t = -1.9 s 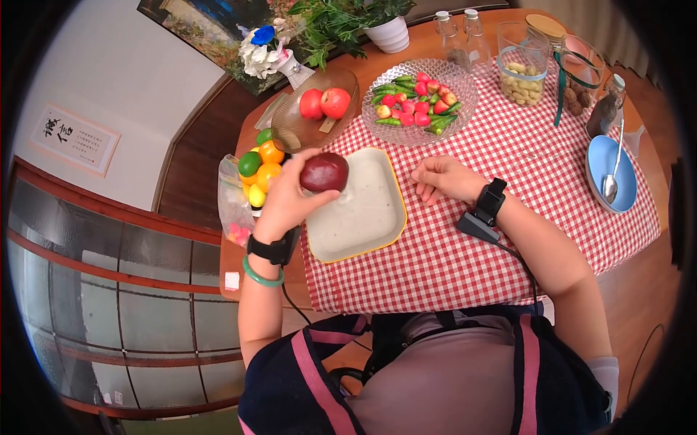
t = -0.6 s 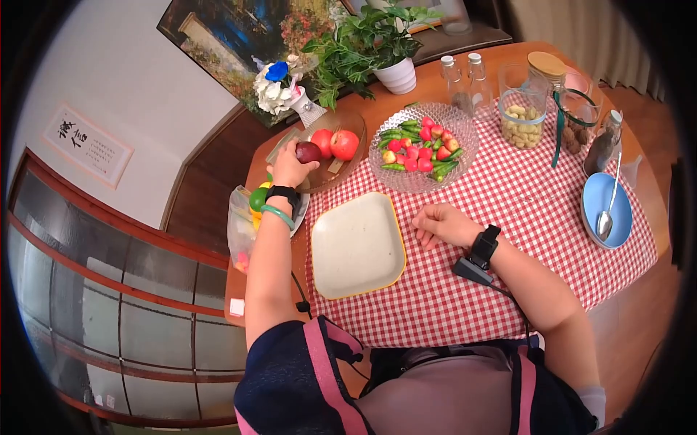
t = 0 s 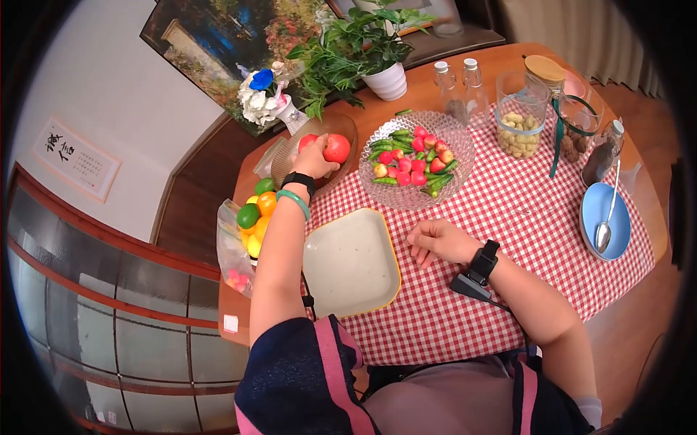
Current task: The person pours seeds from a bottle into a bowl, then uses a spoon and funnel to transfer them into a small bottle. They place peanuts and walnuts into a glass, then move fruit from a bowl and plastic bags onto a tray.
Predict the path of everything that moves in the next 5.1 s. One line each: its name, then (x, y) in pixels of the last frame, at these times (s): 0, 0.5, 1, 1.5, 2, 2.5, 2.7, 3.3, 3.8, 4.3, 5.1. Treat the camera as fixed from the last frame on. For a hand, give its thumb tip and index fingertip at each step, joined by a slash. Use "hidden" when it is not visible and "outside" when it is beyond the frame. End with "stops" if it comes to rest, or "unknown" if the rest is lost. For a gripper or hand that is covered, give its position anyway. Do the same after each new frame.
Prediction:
round red pomegranate: (337, 148) (334, 156) (323, 146) (350, 249) (343, 252) (340, 258) (336, 258) (324, 251) (327, 253) (334, 252) (334, 250)
left hand: (336, 168)/(325, 136) (339, 164)/(319, 141) (328, 161)/(312, 134) (350, 272)/(337, 236) (322, 246)/(322, 235) (344, 276)/(330, 241) (337, 266)/(325, 244) (309, 241)/(310, 234) (335, 280)/(320, 239) (331, 262)/(321, 241) (340, 271)/(324, 242)

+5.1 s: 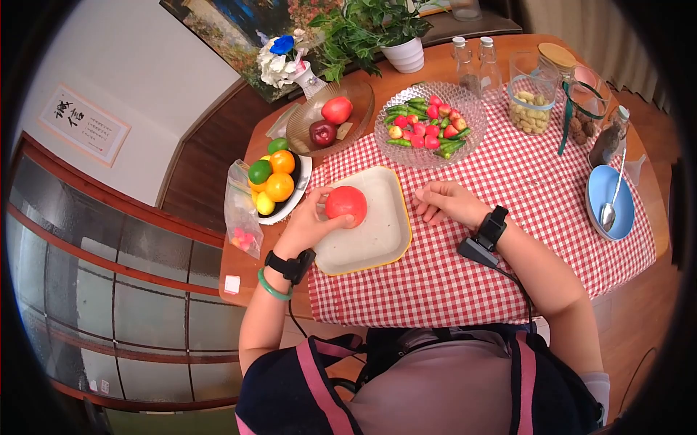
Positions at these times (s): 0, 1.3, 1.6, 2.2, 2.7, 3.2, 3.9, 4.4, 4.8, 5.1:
round red pomegranate: (345, 206) (345, 127) stops
red-yellow mango: (337, 110) (337, 110) (337, 110) (341, 109) (317, 84) (354, 212) (346, 210) (343, 234) (348, 226) (344, 214)
left hand: (352, 222)/(337, 194) (324, 99)/(313, 88) (334, 107)/(324, 90) (344, 115)/(329, 99) (324, 96)/(300, 76) (354, 232)/(348, 192) (347, 208)/(342, 187) (350, 244)/(344, 216) (351, 217)/(343, 201) (354, 228)/(340, 202)

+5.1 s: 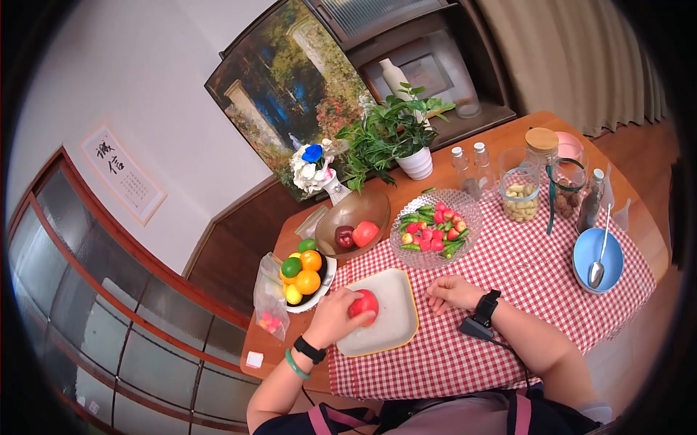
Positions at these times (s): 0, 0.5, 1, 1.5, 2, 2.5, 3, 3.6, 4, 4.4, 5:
red-yellow mango: (363, 307) (360, 302) (365, 313) (365, 312) (356, 303) (358, 282) (350, 209) (362, 214) stops
green lime: (291, 266) (291, 266) (291, 266) (291, 266) (291, 266) (291, 266) (291, 266) (300, 261) (308, 256) (377, 323) (366, 303)
left hand: (370, 318)/(360, 297) (368, 319)/(355, 286) (368, 319)/(362, 295) (373, 327)/(364, 295) (363, 320)/(355, 285) (366, 294)/(353, 266) (343, 207)/(342, 213) (299, 266)/(286, 258) (316, 263)/(302, 249) (376, 329)/(372, 306) (370, 318)/(362, 296)

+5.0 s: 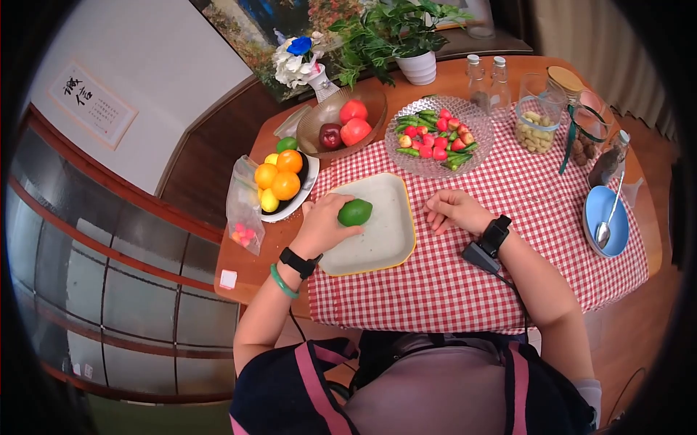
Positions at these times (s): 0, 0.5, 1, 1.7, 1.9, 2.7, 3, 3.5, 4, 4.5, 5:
green lime: (354, 212) (353, 231) (360, 211) (361, 214) (364, 223) (354, 181) (318, 132) (332, 141) stops
orange: (285, 185) (285, 185) (285, 185) (285, 185) (285, 185) (285, 185) (285, 185) (287, 185) (311, 179) (366, 234) (351, 218)
left hand: (359, 230)/(351, 203) (363, 228)/(351, 223) (362, 208)/(353, 195) (366, 228)/(357, 203) (371, 237)/(363, 211) (358, 196)/(345, 170) (326, 137)/(304, 129) (295, 181)/(276, 171) (323, 192)/(302, 166) (361, 227)/(355, 220) (356, 232)/(348, 201)

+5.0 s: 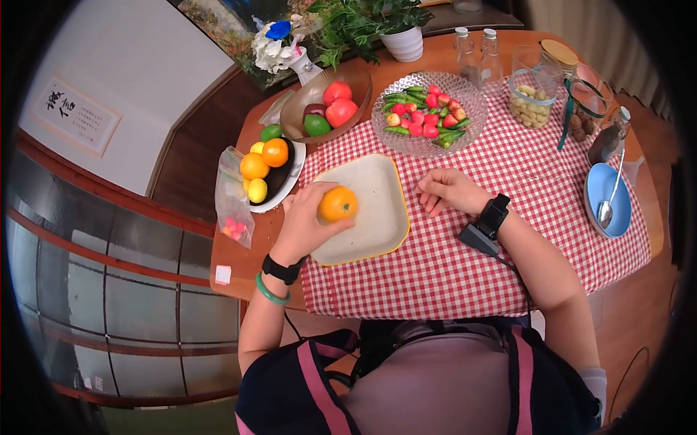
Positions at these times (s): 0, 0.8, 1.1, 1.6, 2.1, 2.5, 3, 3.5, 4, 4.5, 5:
orange: (338, 206) (344, 211) (335, 215) (345, 208) (350, 211) (350, 197) (337, 191) (298, 153) (321, 106) (349, 87) (349, 87)
left hand: (345, 219)/(335, 186) (332, 199)/(326, 183) (336, 216)/(333, 191) (340, 236)/(334, 194) (348, 233)/(350, 187) (349, 193)/(333, 187) (342, 211)/(335, 179) (307, 178)/(288, 137) (325, 113)/(304, 100) (308, 90)/(303, 96) (279, 161)/(258, 146)

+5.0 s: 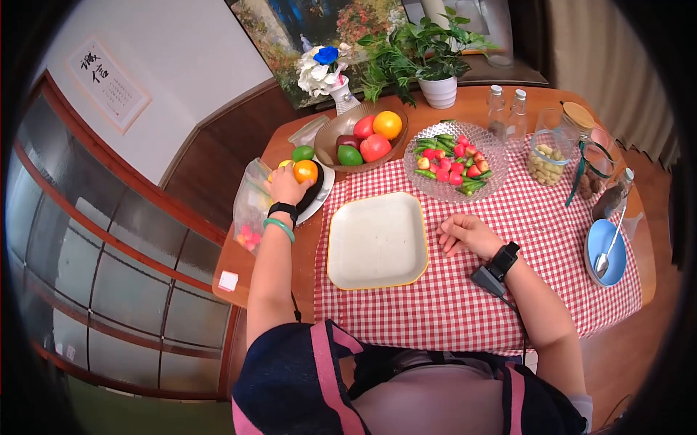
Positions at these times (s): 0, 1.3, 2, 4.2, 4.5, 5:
orange: (279, 177) (375, 254) (368, 247) (366, 213) (386, 212) (321, 143)
left hand: (309, 182)/(291, 163) (362, 250)/(357, 230) (368, 253)/(359, 228) (362, 236)/(350, 195) (381, 229)/(363, 188) (329, 142)/(305, 143)

